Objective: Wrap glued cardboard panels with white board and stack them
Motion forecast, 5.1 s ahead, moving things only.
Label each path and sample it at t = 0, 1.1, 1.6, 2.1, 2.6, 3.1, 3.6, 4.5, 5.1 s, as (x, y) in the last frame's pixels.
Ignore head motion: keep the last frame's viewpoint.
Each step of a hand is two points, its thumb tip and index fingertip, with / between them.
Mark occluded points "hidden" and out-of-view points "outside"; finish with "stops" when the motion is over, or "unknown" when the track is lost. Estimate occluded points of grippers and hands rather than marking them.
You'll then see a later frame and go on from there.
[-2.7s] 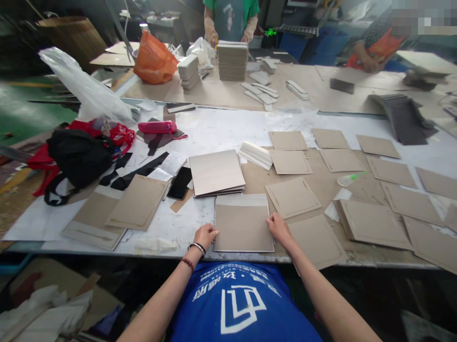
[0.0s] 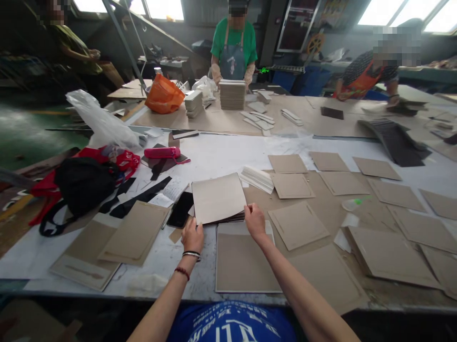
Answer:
white board sheet: (218, 199) (231, 265) (231, 265) (231, 265) (231, 265) (231, 265) hidden hidden hidden
brown cardboard panel: (136, 232) (136, 232) (136, 231) (105, 246) (169, 256) (229, 239) (243, 255) (244, 260) (243, 260)
left hand: (200, 224)/(201, 219) (132, 273)/(136, 272) (124, 257)/(130, 258) (102, 265)/(100, 269) (161, 273)/(161, 281) (197, 265)/(198, 260) (212, 269)/(215, 268) (215, 269)/(213, 274) (214, 272)/(213, 277)

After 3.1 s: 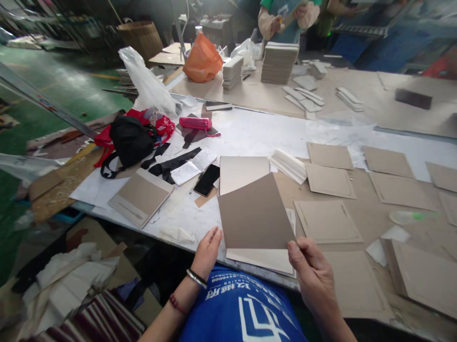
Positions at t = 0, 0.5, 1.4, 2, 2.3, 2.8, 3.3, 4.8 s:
brown cardboard panel: (256, 216) (264, 234) (263, 238) stops
left hand: (220, 230)/(221, 226) (231, 237)/(234, 238) (233, 239)/(231, 242) stops
right hand: (291, 248)/(293, 259) (293, 268)/(298, 283) (293, 265)/(291, 273) (292, 267)/(291, 274) (291, 266)/(290, 273) stops

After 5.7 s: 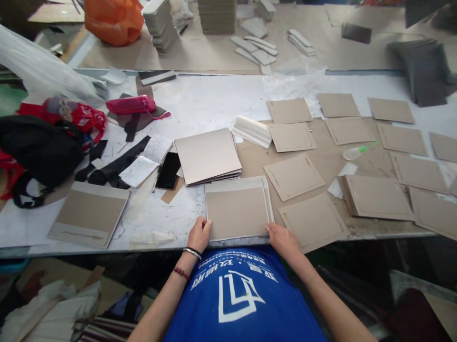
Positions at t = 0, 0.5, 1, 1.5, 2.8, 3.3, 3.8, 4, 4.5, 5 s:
left hand: (210, 221)/(207, 227) (212, 220)/(209, 226) (212, 221)/(209, 226) (212, 220)/(209, 226) (203, 220)/(204, 216) (200, 215)/(202, 215) unknown
right hand: (269, 228)/(269, 232) (269, 228)/(269, 232) (274, 221)/(275, 227) (232, 205)/(233, 187) (246, 207)/(245, 195) (250, 193)/(246, 185) (260, 186)/(257, 178) (290, 191)/(286, 185) (252, 175)/(249, 169) (239, 165)/(239, 164)

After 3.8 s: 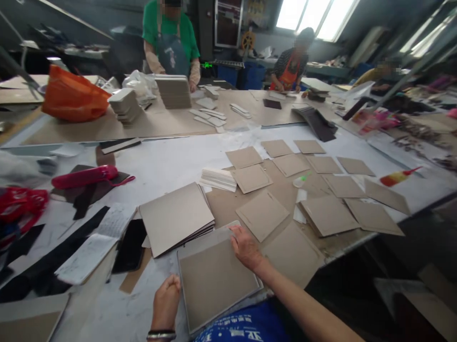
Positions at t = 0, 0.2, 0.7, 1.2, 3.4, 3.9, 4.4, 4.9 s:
white board sheet: (176, 217) (176, 217) (176, 217) (177, 215) (257, 259) stops
brown cardboard panel: (263, 214) (263, 214) (263, 214) (263, 214) (263, 214) (269, 215) (285, 210) (269, 219)
right hand: (233, 235)/(229, 227) (260, 233)/(256, 227) (223, 226)/(220, 220) (209, 218)/(209, 217) (279, 218)/(289, 204) (293, 205)/(294, 204) (307, 217)/(300, 217) (277, 222)/(272, 219)

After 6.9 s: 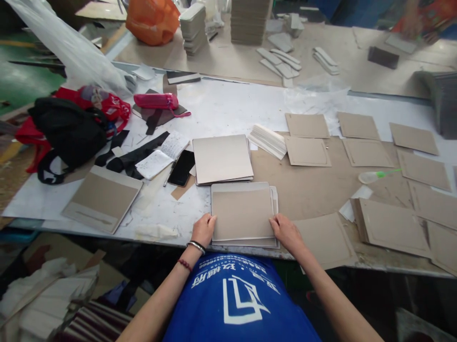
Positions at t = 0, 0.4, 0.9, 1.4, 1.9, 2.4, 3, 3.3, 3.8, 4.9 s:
left hand: (215, 217)/(214, 227) (215, 218)/(215, 224) (215, 218)/(214, 224) (214, 217)/(214, 222) (214, 217)/(213, 224) (214, 217)/(214, 225) (214, 218)/(214, 225) (215, 218)/(214, 225) (214, 219)/(214, 222) (224, 222)/(238, 218)
right hand: (272, 220)/(273, 224) (271, 221)/(273, 224) (271, 222)/(273, 224) (270, 221)/(273, 223) (270, 221)/(272, 223) (271, 222)/(272, 223) (270, 222)/(272, 223) (270, 222)/(272, 222) (271, 222)/(272, 222) (261, 210)/(263, 203)

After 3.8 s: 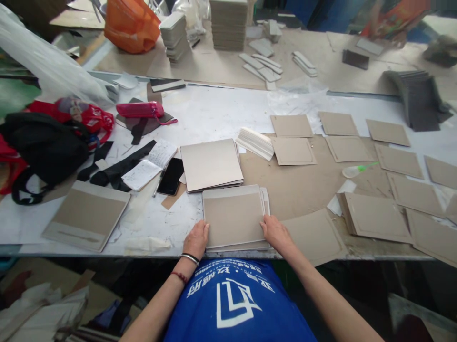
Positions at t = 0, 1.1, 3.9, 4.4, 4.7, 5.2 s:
white board sheet: (211, 164) (211, 164) (240, 222) (245, 227) stops
brown cardboard panel: (315, 238) (315, 238) (315, 238) (312, 239) (319, 239) (283, 211)
left hand: (207, 226)/(208, 229) (217, 228)/(231, 223) (212, 245)/(205, 239) (215, 242)/(208, 242) (212, 238)/(205, 236) (258, 218)/(253, 230)
right hand: (263, 223)/(264, 224) (252, 213)/(255, 206) (285, 252)/(282, 256) (321, 263)/(316, 266) (328, 261)/(328, 271) (320, 249)/(314, 253)

